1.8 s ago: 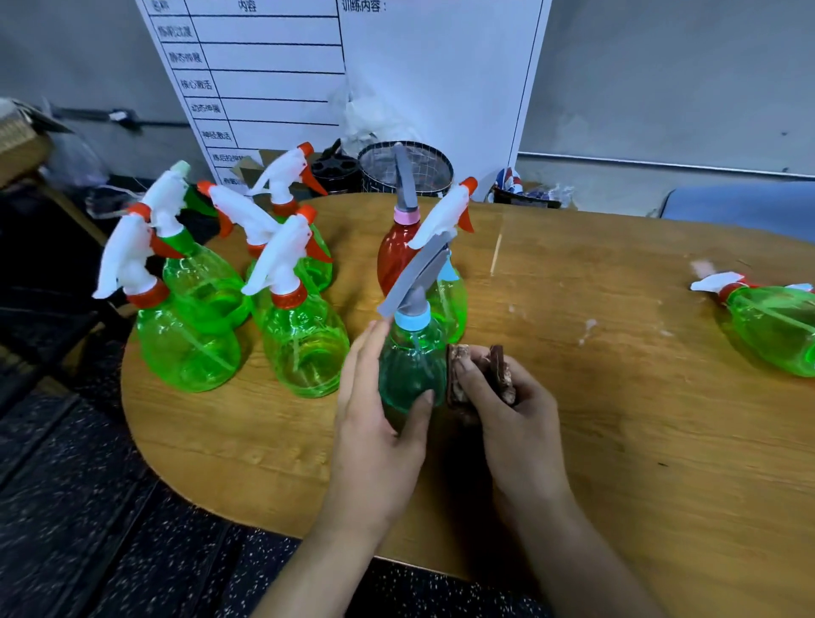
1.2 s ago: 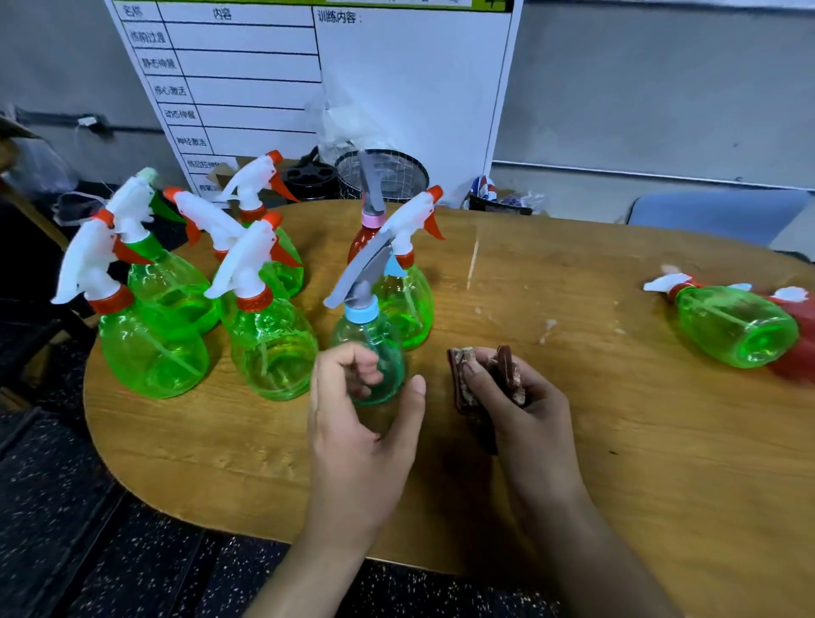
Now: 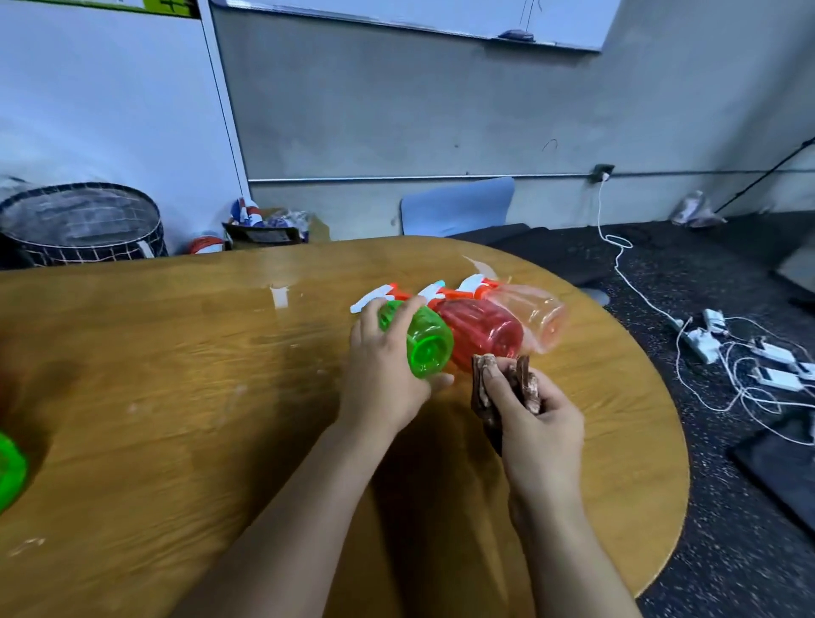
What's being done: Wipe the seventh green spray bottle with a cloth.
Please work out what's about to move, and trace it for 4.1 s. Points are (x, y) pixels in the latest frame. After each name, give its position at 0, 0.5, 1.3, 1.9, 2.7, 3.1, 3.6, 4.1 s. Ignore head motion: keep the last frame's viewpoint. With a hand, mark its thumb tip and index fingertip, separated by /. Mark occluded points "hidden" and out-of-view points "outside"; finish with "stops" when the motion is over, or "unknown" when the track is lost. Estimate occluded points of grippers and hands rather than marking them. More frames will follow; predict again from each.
green spray bottle with white and red trigger: (415, 331) (347, 316) hidden hidden hidden hidden outside outside
brown patterned cloth: (503, 392) (402, 401) hidden hidden hidden hidden hidden (12, 601)
left hand: (455, 368)/(421, 290) (377, 351)/(312, 285) unknown
right hand: (490, 371)/(488, 365) (397, 369)/(387, 356) unknown

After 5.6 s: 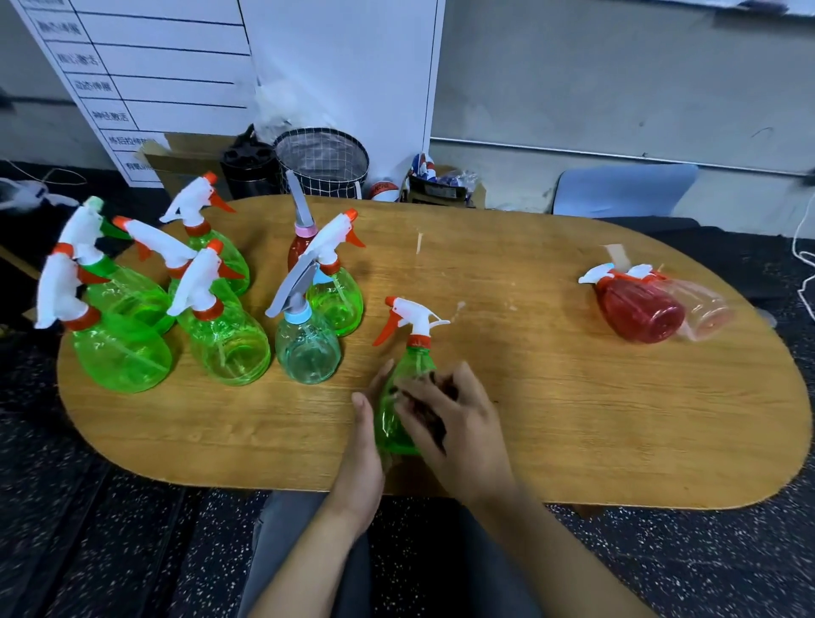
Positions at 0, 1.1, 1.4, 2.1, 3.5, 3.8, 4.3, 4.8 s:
brown patterned cloth: (427, 401) (483, 391) (470, 404) (473, 422) (419, 398) (419, 426) (410, 444) (419, 425)
left hand: (362, 394)/(395, 368) (390, 394)/(389, 361) (393, 397)/(388, 363) (393, 400)/(390, 363) (409, 409)/(398, 370) (395, 402)/(389, 371) (363, 405)/(389, 381) (367, 392)/(390, 364)
right hand: (401, 404)/(403, 380) (483, 394)/(479, 356) (478, 411)/(475, 368) (482, 437)/(495, 408) (439, 404)/(435, 366) (416, 448)/(409, 404) (402, 468)/(386, 427) (418, 449)/(414, 391)

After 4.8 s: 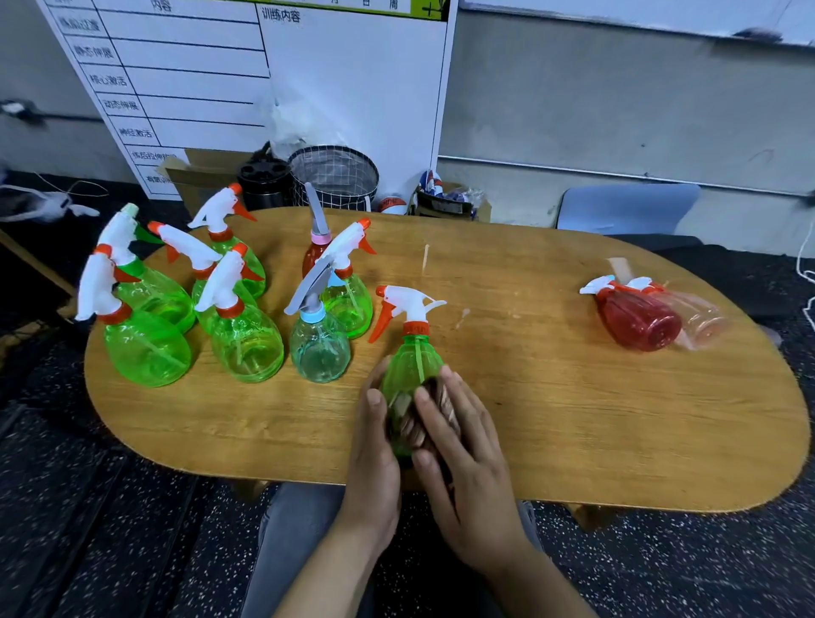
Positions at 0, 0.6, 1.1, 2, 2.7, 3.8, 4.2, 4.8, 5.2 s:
green spray bottle with white and red trigger: (413, 382) (431, 400) (428, 399) (426, 402) (429, 412) (418, 415) (414, 410) (421, 420) (427, 420)
brown patterned cloth: (425, 415) (485, 372) (461, 368) (463, 376) (488, 393) (458, 419) (424, 456) (436, 447) (479, 438)
left hand: (377, 385)/(398, 361) (456, 430)/(414, 364) (421, 397)/(410, 350) (404, 389)/(416, 358) (432, 417)/(407, 366) (400, 428)/(403, 378) (392, 427)/(395, 379) (381, 428)/(405, 395) (443, 455)/(407, 376)
right hand: (423, 438)/(421, 384) (463, 354)/(459, 344) (470, 375)/(456, 341) (455, 390)/(443, 350) (497, 388)/(484, 358) (446, 435)/(433, 398) (411, 482)/(394, 447) (421, 467)/(407, 434) (488, 406)/(477, 394)

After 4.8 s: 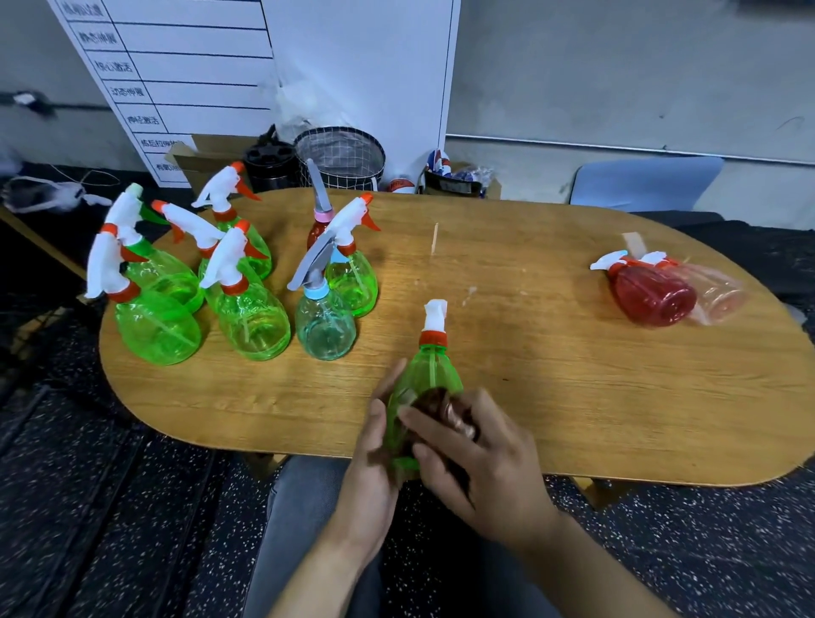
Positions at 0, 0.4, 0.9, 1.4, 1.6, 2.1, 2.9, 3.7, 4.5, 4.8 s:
green spray bottle with white and red trigger: (424, 392) (428, 390) (436, 404) (433, 411) (428, 409) (438, 402) (435, 375) (440, 390) (421, 378) (434, 395)
brown patterned cloth: (438, 417) (482, 409) (473, 409) (470, 374) (440, 367) (461, 360) (454, 407) (478, 403) (435, 446) (450, 356)
left hand: (384, 399)/(408, 368) (443, 422)/(409, 348) (439, 420)/(416, 363) (408, 407)/(411, 363) (409, 401)/(417, 364) (413, 396)/(423, 359) (407, 373)/(416, 335) (425, 385)/(425, 340) (387, 367)/(400, 332) (411, 378)/(415, 355)
right hand: (423, 436)/(410, 404) (491, 378)/(480, 366) (485, 397)/(471, 388) (487, 368)/(474, 345) (442, 373)/(430, 341) (464, 360)/(453, 326) (437, 428)/(426, 389) (495, 405)/(483, 371) (418, 475)/(401, 438) (455, 359)/(441, 324)

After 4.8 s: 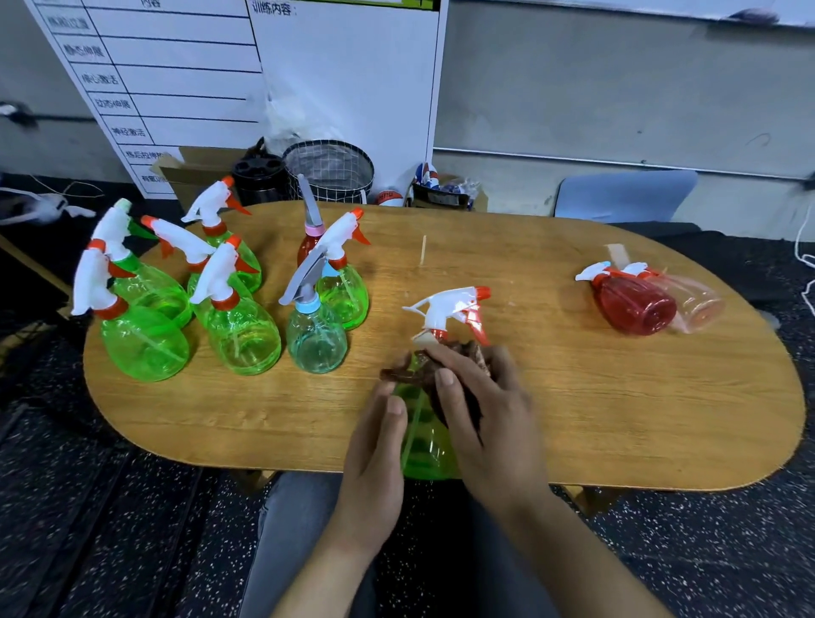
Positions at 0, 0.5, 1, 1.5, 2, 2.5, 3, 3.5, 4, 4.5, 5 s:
green spray bottle with white and red trigger: (427, 408) (420, 413) (401, 411) (427, 440) (428, 468) (415, 460) (407, 458) (412, 448) (420, 441) (425, 452) (415, 430)
brown patterned cloth: (442, 370) (456, 381) (423, 457) (465, 443) (452, 434) (440, 507) (420, 519) (428, 497) (463, 458) (452, 424) (442, 445)
left hand: (404, 392)/(408, 369) (393, 398)/(402, 372) (368, 401)/(377, 361) (384, 438)/(406, 406) (407, 457)/(413, 412) (372, 453)/(398, 419) (361, 451)/(393, 414) (367, 439)/(398, 406) (438, 457)/(403, 394) (403, 453)/(407, 407) (390, 428)/(397, 387)
right hand: (447, 372)/(433, 338) (455, 393)/(441, 354) (420, 481)/(401, 443) (485, 448)/(469, 417) (469, 425)/(453, 399) (429, 534)/(414, 496) (408, 543)/(391, 508) (412, 525)/(397, 488) (478, 459)/(468, 430) (470, 411)/(448, 390) (436, 464)/(418, 434)

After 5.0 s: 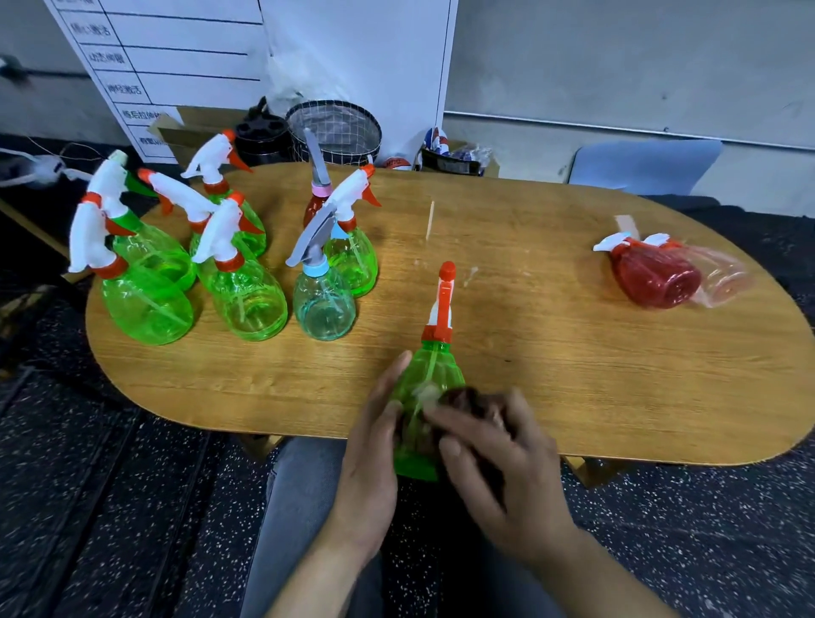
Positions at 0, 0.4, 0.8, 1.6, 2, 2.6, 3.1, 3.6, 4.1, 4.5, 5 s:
green spray bottle with white and red trigger: (428, 398) (419, 394) (425, 413) (429, 394) (432, 408) (422, 401) (406, 380) (433, 393) (410, 383) (421, 408) (427, 416)
brown patterned cloth: (458, 413) (427, 460) (450, 385) (465, 405) (468, 392) (454, 406) (420, 446) (466, 389) (443, 409) (493, 354) (473, 352)
left hand: (403, 395)/(410, 353) (393, 401)/(406, 356) (407, 406)/(414, 363) (436, 397)/(411, 351) (421, 400)/(416, 356) (382, 388)/(418, 364) (348, 370)/(388, 340) (408, 378)/(411, 338) (388, 378)/(388, 345) (454, 435)/(407, 363) (451, 464)/(420, 380)
right hand: (452, 431)/(433, 401) (411, 484)/(390, 454) (449, 388)/(433, 360) (487, 404)/(471, 372) (491, 385)/(468, 352) (441, 423)/(426, 390) (410, 474)/(392, 434) (482, 394)/(476, 356) (430, 435)/(424, 387) (480, 351)/(483, 313) (459, 350)/(456, 326)

